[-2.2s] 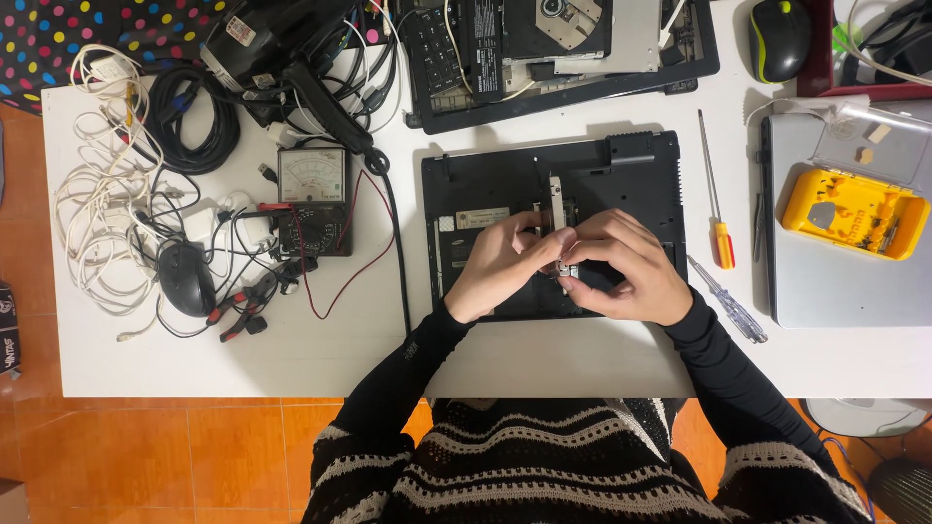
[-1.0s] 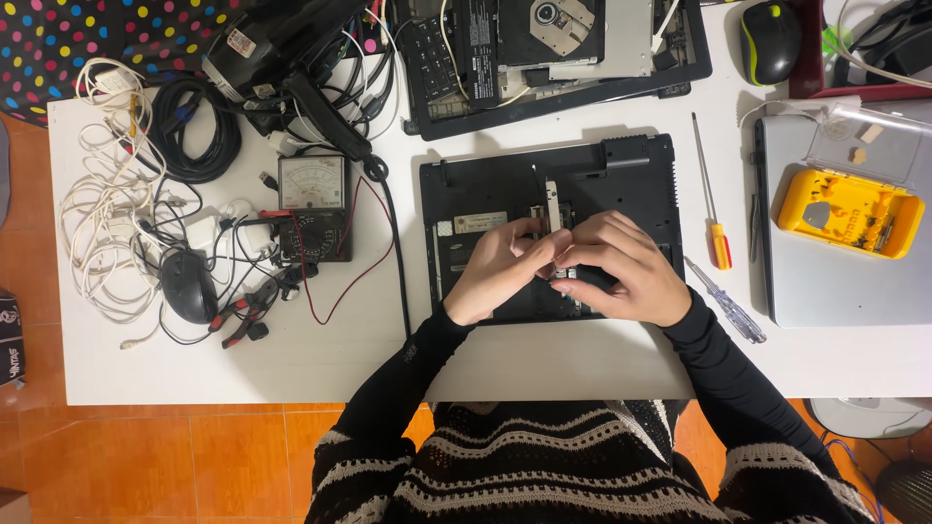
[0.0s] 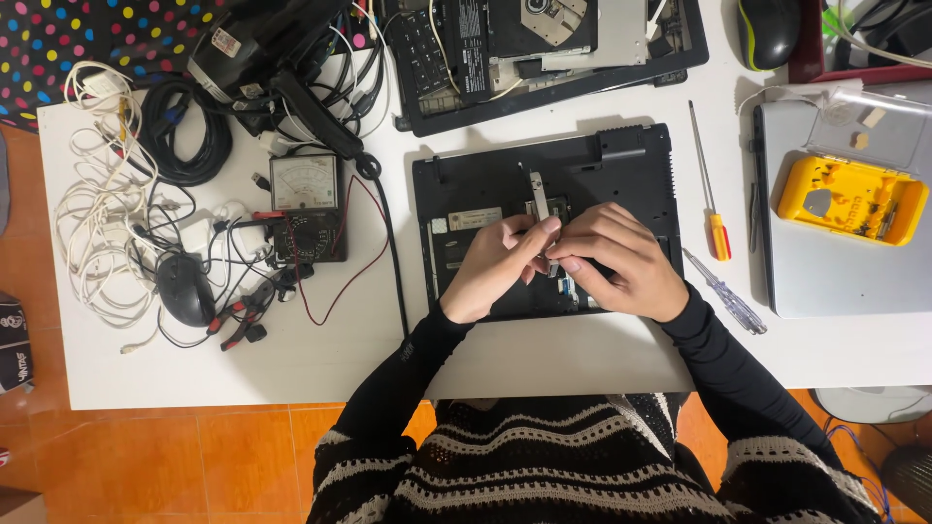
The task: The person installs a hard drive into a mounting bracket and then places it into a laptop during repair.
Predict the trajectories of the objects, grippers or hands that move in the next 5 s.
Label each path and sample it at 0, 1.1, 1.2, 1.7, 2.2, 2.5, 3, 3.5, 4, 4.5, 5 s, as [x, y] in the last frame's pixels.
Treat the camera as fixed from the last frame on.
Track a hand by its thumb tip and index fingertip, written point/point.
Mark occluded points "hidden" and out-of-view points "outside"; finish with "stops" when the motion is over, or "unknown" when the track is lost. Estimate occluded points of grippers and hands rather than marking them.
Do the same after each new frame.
hard drive in silver mounting bracket: [542, 215] [501, 201] [501, 201] [515, 200] [515, 202] [512, 201] [498, 198] [506, 203] stops
left hand: [551, 222]/[551, 249] [509, 199]/[513, 181] [506, 198]/[512, 181] [496, 196]/[540, 197] [482, 188]/[552, 207] [483, 189]/[546, 204] [512, 205]/[519, 186] [523, 213]/[507, 183] [539, 223]/[510, 179] [539, 224]/[503, 179] [540, 223]/[492, 172]
right hand: [559, 261]/[556, 250] [517, 245]/[526, 235] [520, 250]/[525, 237] [542, 284]/[545, 270] [540, 268]/[546, 257] [544, 262]/[549, 251] [558, 259]/[566, 250] [560, 242]/[562, 235] [550, 250]/[554, 235] [552, 249]/[558, 234] [553, 241]/[556, 227]

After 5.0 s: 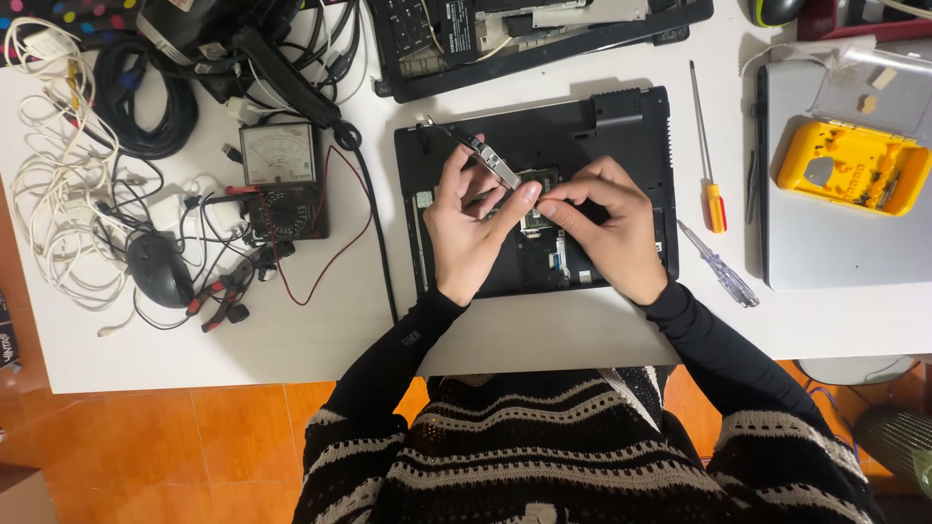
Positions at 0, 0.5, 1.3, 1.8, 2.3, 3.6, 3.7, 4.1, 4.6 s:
left hand: [529, 190]/[479, 136] [534, 193]/[480, 138] [530, 193]/[489, 158] [530, 195]/[488, 160] [530, 197]/[491, 165] [533, 201]/[483, 159] stops

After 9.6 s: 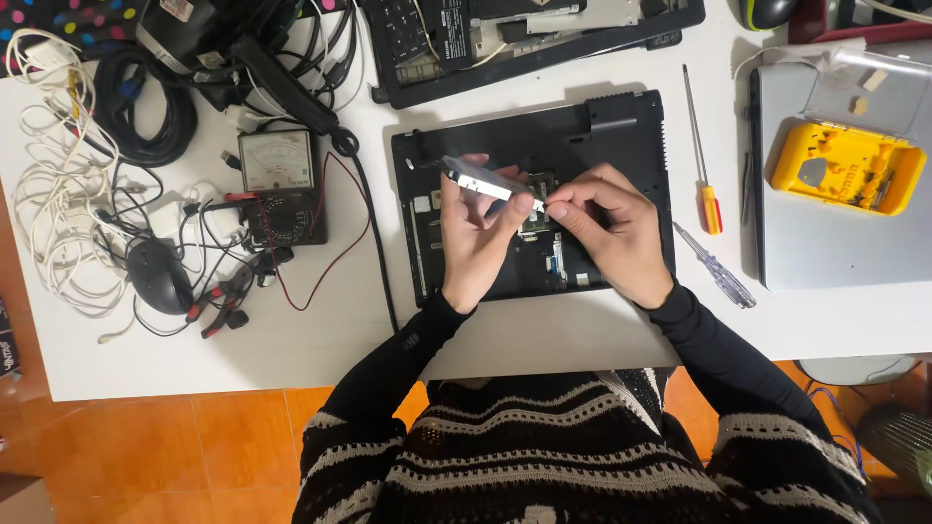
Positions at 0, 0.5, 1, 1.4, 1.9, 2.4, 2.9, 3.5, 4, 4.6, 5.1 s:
hard drive in silver mounting bracket: [489, 182] [487, 181] [493, 192] [490, 192] [493, 190] [494, 189] [494, 190] [493, 187] [492, 191] [498, 188] [514, 190]
left hand: [527, 201]/[488, 158] [534, 203]/[484, 153] [537, 207]/[481, 163] [531, 205]/[482, 169] [534, 202]/[486, 173] [539, 203]/[488, 172] [537, 204]/[489, 170] [535, 201]/[489, 171] [537, 203]/[491, 172] [518, 194]/[496, 160] [529, 196]/[528, 175]
right hand: [553, 210]/[554, 202] [555, 211]/[553, 199] [558, 204]/[561, 192] [552, 205]/[560, 193] [556, 210]/[560, 195] [555, 205]/[566, 191] [554, 210]/[566, 195] [554, 210]/[565, 197] [550, 208]/[566, 197] [551, 230]/[557, 204] [551, 235]/[557, 201]

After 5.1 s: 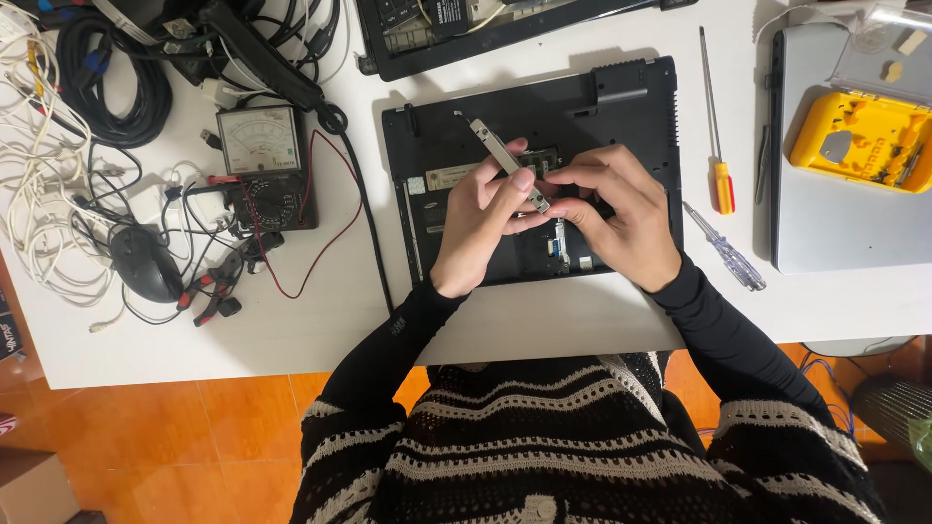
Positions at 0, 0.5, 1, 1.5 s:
left hand: [524, 172]/[523, 147] [525, 176]/[505, 145] stops
right hand: [548, 213]/[554, 176] [567, 193]/[571, 177] [553, 205]/[562, 191] [554, 208]/[559, 195]

